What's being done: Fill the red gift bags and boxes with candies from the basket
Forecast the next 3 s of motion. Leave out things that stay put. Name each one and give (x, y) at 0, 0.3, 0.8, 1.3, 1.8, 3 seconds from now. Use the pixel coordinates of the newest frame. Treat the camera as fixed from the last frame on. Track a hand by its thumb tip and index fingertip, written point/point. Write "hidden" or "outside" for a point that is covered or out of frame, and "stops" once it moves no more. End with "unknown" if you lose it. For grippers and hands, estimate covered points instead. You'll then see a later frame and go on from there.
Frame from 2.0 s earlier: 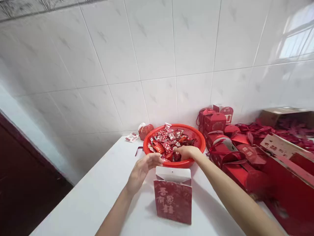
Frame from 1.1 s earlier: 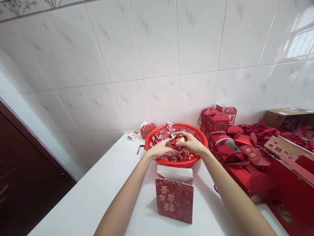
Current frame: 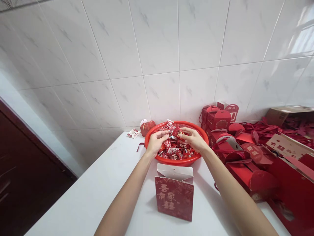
handful of red wrapped candies: (181, 136) (182, 135) (181, 134) (184, 132) (178, 138) (190, 135)
left hand: (171, 135)/(170, 132) (175, 135)/(173, 136) (171, 133)/(170, 135) (171, 138)/(171, 136) (177, 144)/(175, 134) (177, 160)/(185, 156)
right hand: (178, 135)/(177, 132) (179, 134)/(177, 130) (179, 134)/(177, 129) (183, 128)/(185, 131) (175, 139)/(174, 135) (183, 127)/(186, 130)

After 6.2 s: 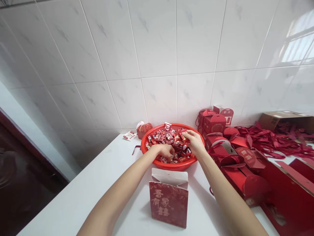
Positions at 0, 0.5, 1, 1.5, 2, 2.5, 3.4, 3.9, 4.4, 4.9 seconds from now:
red gift box with gold characters: (169, 200) (169, 200) (169, 200) (169, 200) (169, 200) (169, 200) (169, 200) (165, 181) (166, 185) (166, 185)
handful of red wrapped candies: (185, 137) (187, 138) (186, 137) (184, 137) (178, 132) (180, 135) (183, 134) (186, 136) (169, 153) (163, 155)
red and white candy packet: hidden (167, 145) (167, 143) (168, 141) (164, 127) (163, 138) (168, 139) (172, 143) hidden hidden
left hand: (169, 162)/(173, 159) (170, 142)/(173, 137) (168, 139)/(171, 129) (169, 135)/(169, 129) (160, 128)/(156, 127) (165, 141)/(156, 126) (166, 158)/(162, 158) (161, 165)/(163, 169) (160, 175)/(166, 161) (160, 174)/(165, 164)
right hand: (180, 133)/(183, 132) (183, 131)/(186, 131) (183, 132)/(185, 132) (181, 132)/(183, 132) (176, 132)/(177, 128) (179, 138)/(179, 130) (181, 137)/(183, 128) (183, 139)/(185, 131) (168, 157)/(165, 151) (163, 156)/(171, 160)

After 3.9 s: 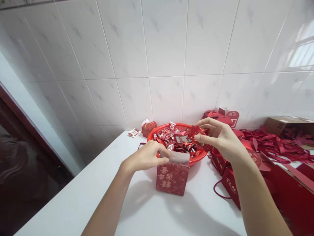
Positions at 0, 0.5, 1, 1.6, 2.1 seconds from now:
handful of red wrapped candies: (196, 134) (178, 149) (173, 151) hidden hidden
left hand: (169, 161)/(171, 164) (168, 170)/(173, 158) (168, 169)/(172, 160) (170, 163)/(173, 160) (167, 160)/(179, 157)
right hand: (193, 136)/(195, 129) (178, 153)/(174, 147) (172, 152)/(180, 156) (175, 148)/(173, 146) (180, 159)/(174, 146)

